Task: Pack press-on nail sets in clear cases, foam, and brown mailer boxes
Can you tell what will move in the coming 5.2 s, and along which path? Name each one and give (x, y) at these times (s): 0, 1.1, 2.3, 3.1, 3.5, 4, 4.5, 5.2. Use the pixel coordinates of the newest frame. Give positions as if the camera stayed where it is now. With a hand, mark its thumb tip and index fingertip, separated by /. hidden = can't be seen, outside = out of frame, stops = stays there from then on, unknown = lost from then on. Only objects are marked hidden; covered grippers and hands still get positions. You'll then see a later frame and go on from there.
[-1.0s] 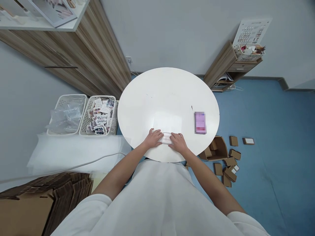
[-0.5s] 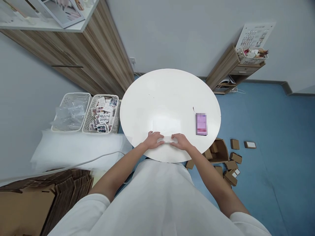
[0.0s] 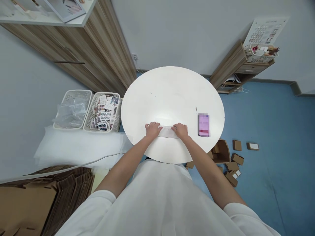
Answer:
left hand: (161, 127)/(160, 126) (168, 143)/(171, 133) (168, 143)/(171, 134) (168, 142)/(172, 136) (166, 141)/(165, 133) (159, 129)/(149, 128) (167, 136)/(167, 134) (168, 143)/(172, 135)
right hand: (173, 127)/(173, 128) (179, 129)/(185, 127) (175, 130)/(172, 128) (175, 138)/(172, 131) (172, 138)/(170, 132) (170, 138)/(170, 132) (170, 138)/(169, 133) (174, 140)/(169, 132)

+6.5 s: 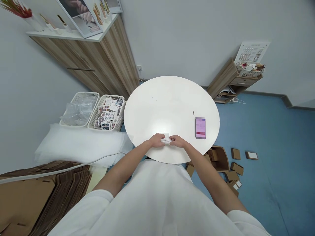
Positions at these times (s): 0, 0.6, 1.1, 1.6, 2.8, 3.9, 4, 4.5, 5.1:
white foam-wrapped nail case: (166, 139) (165, 136) (165, 135) (164, 135) (136, 116) stops
left hand: (164, 145)/(164, 141) (162, 137)/(159, 135) (162, 138)/(159, 134) (163, 139)/(157, 138) (134, 123)/(132, 118) (131, 132)/(128, 123) (131, 132)/(128, 124) (125, 144)/(124, 140) (55, 200)/(48, 200)
right hand: (171, 144)/(169, 143) (170, 138)/(170, 133) (169, 142)/(168, 134) (169, 137)/(169, 135) (139, 121)/(141, 117) (140, 134)/(144, 126) (141, 136)/(145, 129) (140, 143)/(139, 139) (97, 164)/(99, 158)

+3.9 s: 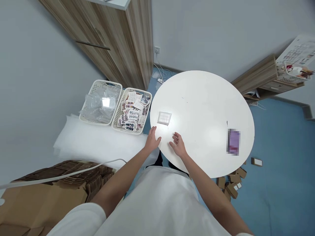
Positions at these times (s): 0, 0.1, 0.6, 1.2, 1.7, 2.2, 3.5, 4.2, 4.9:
brown cardboard mailer box: (42, 210) (42, 210) (42, 210) (42, 210) (46, 209) (55, 205) (56, 220) (136, 170) (202, 145)
left hand: (160, 137)/(157, 126) (160, 138)/(157, 128) (157, 154)/(155, 147) (94, 214)/(86, 211) outside outside outside (105, 207)/(109, 199) (187, 152)/(185, 142)
right hand: (171, 142)/(175, 133) (172, 145)/(175, 136) (171, 152)/(169, 147) (132, 176)/(131, 167) (77, 196)/(66, 188) (77, 183)/(77, 180) (80, 208)/(73, 198) (168, 181)/(167, 165) (222, 163)/(218, 155)

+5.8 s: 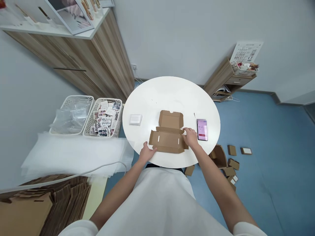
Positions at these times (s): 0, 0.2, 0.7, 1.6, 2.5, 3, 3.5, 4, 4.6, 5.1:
left hand: (156, 149)/(146, 142) (157, 149)/(148, 144) (158, 148)/(150, 143) (154, 148)/(150, 145) (152, 145)/(152, 143) (157, 147)/(154, 142) (155, 141)/(155, 142) (156, 142)/(154, 139) (163, 153)/(164, 134) (165, 153)/(164, 135)
right hand: (185, 135)/(183, 130) (182, 135)/(179, 129) (179, 138)/(177, 129) (173, 151)/(178, 135) (173, 151)/(175, 135) (171, 151)/(174, 136) (171, 155)/(174, 136) (171, 153)/(173, 135) (174, 152)/(178, 135) (182, 146)/(184, 140)

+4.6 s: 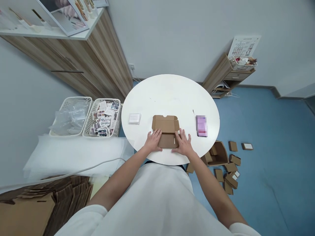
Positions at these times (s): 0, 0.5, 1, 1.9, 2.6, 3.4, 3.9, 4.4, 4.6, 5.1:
brown cardboard mailer box: (166, 132) (167, 132) (166, 131) (170, 133) (170, 133) (172, 124) (173, 121) stops
left hand: (162, 150)/(163, 132) (164, 150)/(164, 132) (165, 151)/(164, 132) (159, 146)/(155, 138) (161, 145)/(158, 140) (162, 138)/(160, 132) (165, 135)/(160, 130) (142, 127)/(134, 123) (130, 122)/(124, 121) (134, 123)/(132, 121)
right hand: (173, 149)/(177, 133) (182, 143)/(184, 138) (173, 146)/(177, 137) (180, 144)/(181, 142) (179, 146)/(183, 141) (185, 135)/(183, 133) (184, 134)/(184, 132) (171, 136)/(173, 129) (149, 128)/(149, 125) (141, 121)/(142, 119)

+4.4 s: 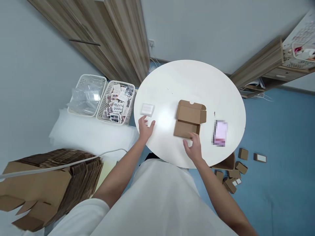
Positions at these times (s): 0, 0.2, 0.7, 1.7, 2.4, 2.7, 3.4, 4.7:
white foam-wrapped nail case: (148, 109) (148, 109) (149, 110) (187, 130) (185, 135) (184, 136) (185, 135) hidden
brown cardboard mailer box: (190, 120) (190, 120) (190, 120) (190, 120) (190, 120) (190, 120) (186, 125) (187, 136)
left hand: (154, 122)/(147, 115) (142, 113)/(137, 110) (147, 113)/(144, 110) (180, 131)/(178, 126) (179, 138)/(180, 137) (178, 138)/(178, 136) (177, 114)/(177, 118) (178, 132)/(174, 128)
right hand: (185, 140)/(188, 132) (161, 125)/(163, 120) (154, 114)/(155, 111) (191, 137)/(193, 131) (189, 140)/(189, 136) (190, 141)/(190, 137) (211, 120)/(201, 120) (206, 135)/(199, 134)

